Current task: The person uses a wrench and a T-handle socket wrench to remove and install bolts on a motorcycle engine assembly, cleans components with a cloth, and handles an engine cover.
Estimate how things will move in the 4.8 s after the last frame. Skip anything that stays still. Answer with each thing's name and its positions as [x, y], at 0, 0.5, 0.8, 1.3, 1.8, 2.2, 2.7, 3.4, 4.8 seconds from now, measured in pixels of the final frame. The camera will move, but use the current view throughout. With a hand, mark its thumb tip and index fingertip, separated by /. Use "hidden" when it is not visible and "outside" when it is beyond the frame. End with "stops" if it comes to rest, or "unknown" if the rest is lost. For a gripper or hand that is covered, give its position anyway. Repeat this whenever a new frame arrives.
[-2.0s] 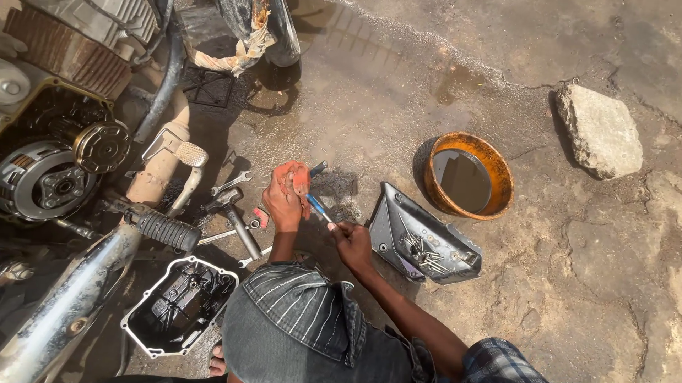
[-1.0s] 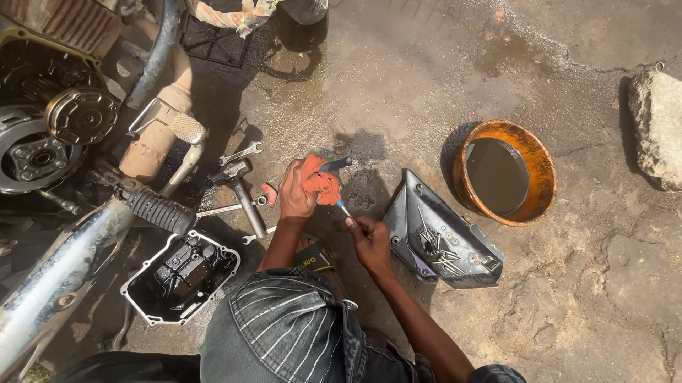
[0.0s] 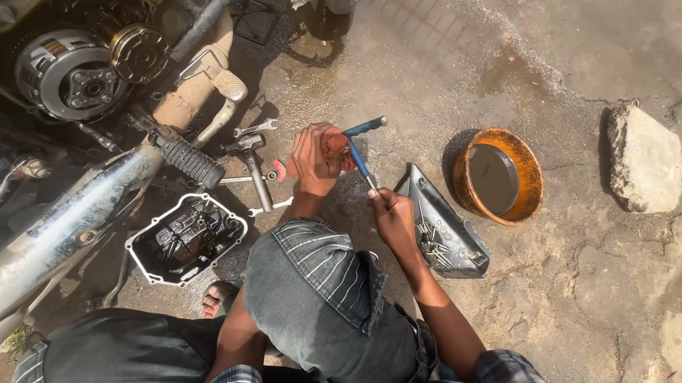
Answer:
blue T-handle socket wrench: [369, 179] [371, 176] [328, 185] [368, 193] [373, 180] [398, 141] [330, 141] [335, 127] [321, 183]
orange cleaning rag: [337, 149] [309, 137] [321, 134] [296, 133] [332, 142] [309, 139] [322, 126] [335, 153] [279, 235]
left hand: [345, 143]/[332, 126] [308, 117]/[293, 123] [336, 137]/[316, 121] [295, 110]/[284, 112] [328, 116]/[356, 109] [302, 117]/[321, 99] [327, 112]/[338, 105] [338, 162]/[342, 165] [168, 88]/[177, 92]
right hand: [370, 192]/[368, 205] [375, 187]/[380, 199] [351, 200]/[346, 201] [391, 209]/[392, 206] [383, 193]/[391, 198] [398, 160]/[396, 169] [333, 167]/[332, 164] [334, 127]/[341, 123] [347, 195]/[342, 182]

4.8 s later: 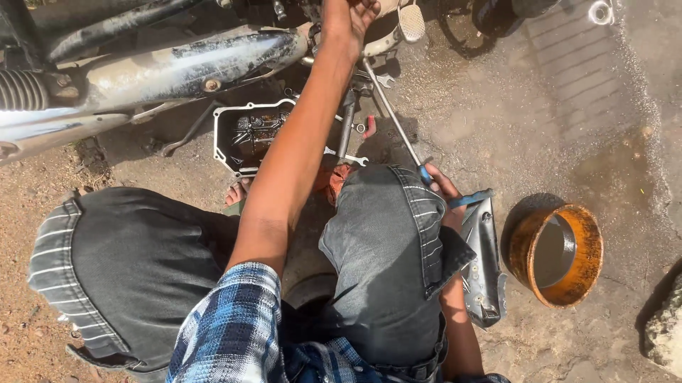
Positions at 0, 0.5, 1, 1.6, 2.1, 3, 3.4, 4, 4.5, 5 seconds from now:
blue T-handle socket wrench: [413, 157] [400, 87] [401, 79] [406, 71] [396, 58] [387, 52] [381, 52] [388, 53] [387, 55] [385, 32]
left hand: outside outside outside outside outside outside outside [446, 64]/[432, 19] [460, 110]/[443, 99] [430, 95]/[421, 95]
right hand: [431, 184]/[430, 169] [414, 118]/[414, 101] [416, 105]/[414, 91] [422, 99]/[419, 83] [413, 80]/[409, 68] [402, 77]/[402, 64] [398, 78]/[382, 65] [391, 88]/[388, 76] [402, 107]/[400, 98] [424, 85]/[418, 54]

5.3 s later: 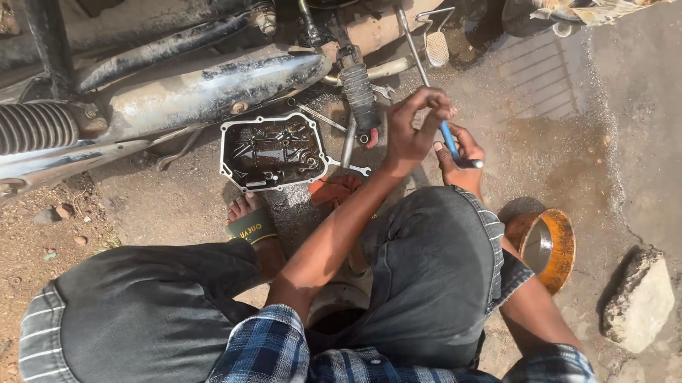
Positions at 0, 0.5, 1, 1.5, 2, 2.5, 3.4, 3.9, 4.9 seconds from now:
blue T-handle socket wrench: [437, 110] [416, 128] [421, 115] [419, 98] [415, 96] [418, 92] [412, 96] [415, 95] [404, 96]
left hand: [451, 109]/[450, 99] [342, 5]/outside [374, 23]/[359, 7] [375, 20]/[384, 13] [368, 17]/[374, 11] [370, 13]/[376, 7] [369, 14]/[362, 6] [363, 10]/outside [363, 8]/[356, 1]
right hand: [435, 142]/[445, 122] [414, 159]/[412, 144] [420, 148]/[417, 130] [423, 129]/[415, 114] [421, 126]/[411, 111] [429, 121]/[414, 108] [430, 122]/[408, 111] [429, 122]/[408, 109] [413, 124]/[398, 111]

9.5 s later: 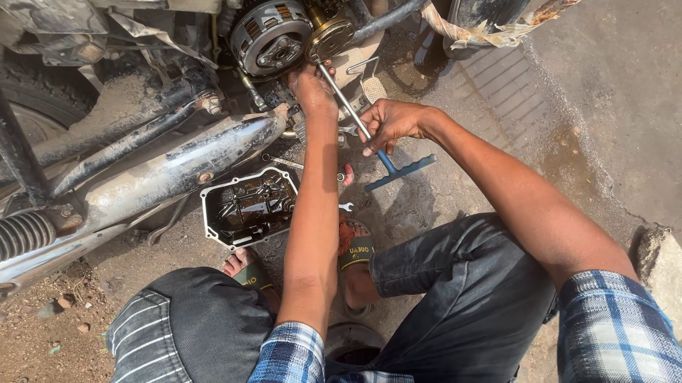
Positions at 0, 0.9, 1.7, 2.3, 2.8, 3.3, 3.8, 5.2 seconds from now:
blue T-handle socket wrench: [367, 134] [366, 135] [381, 131] [389, 134] [385, 127] [392, 134] [396, 137] [356, 229]
left hand: [312, 65]/[299, 61] [309, 63]/[303, 55] [301, 50]/[304, 43] [299, 53]/[307, 42] [297, 57]/[307, 50] [307, 60]/[314, 48] [311, 72]/[313, 66] [288, 189]/[280, 184]
right hand: [369, 154]/[365, 145] [373, 150]/[364, 140] [371, 149]/[363, 142] [375, 154]/[367, 144] [385, 148]/[391, 139] [396, 151]/[398, 146] [402, 153]/[403, 147] [377, 239]/[377, 232]

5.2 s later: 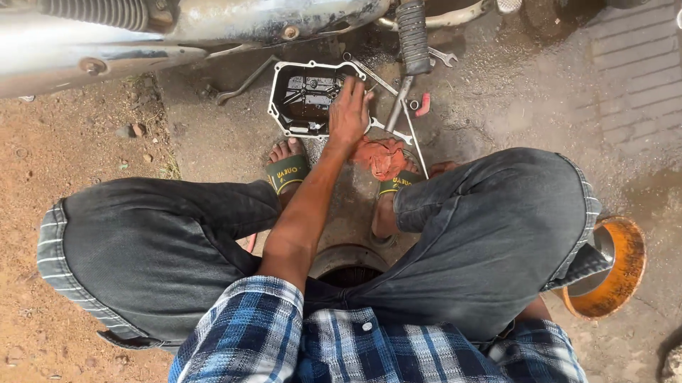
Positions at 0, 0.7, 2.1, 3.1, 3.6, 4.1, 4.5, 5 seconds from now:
blue T-handle socket wrench: [420, 157] [385, 120] stops
orange cleaning rag: [382, 157] [384, 159] [380, 173] [374, 166] [378, 163] [382, 160] [385, 159] [381, 141]
dark oily metal plate: hidden hidden hidden hidden outside [362, 74] [341, 109] [302, 104]
left hand: [368, 95]/[363, 86] [370, 142]/[379, 131] [364, 173]/[379, 152] [369, 171]/[380, 155] [376, 163]/[377, 154] [373, 170]/[372, 145] [375, 166]/[373, 140] [379, 138]/[385, 128]
right hand: [431, 184]/[433, 179] [384, 155]/[384, 146] outside outside outside [387, 58]/[388, 58] [360, 97]/[360, 99] [378, 142]/[383, 123]

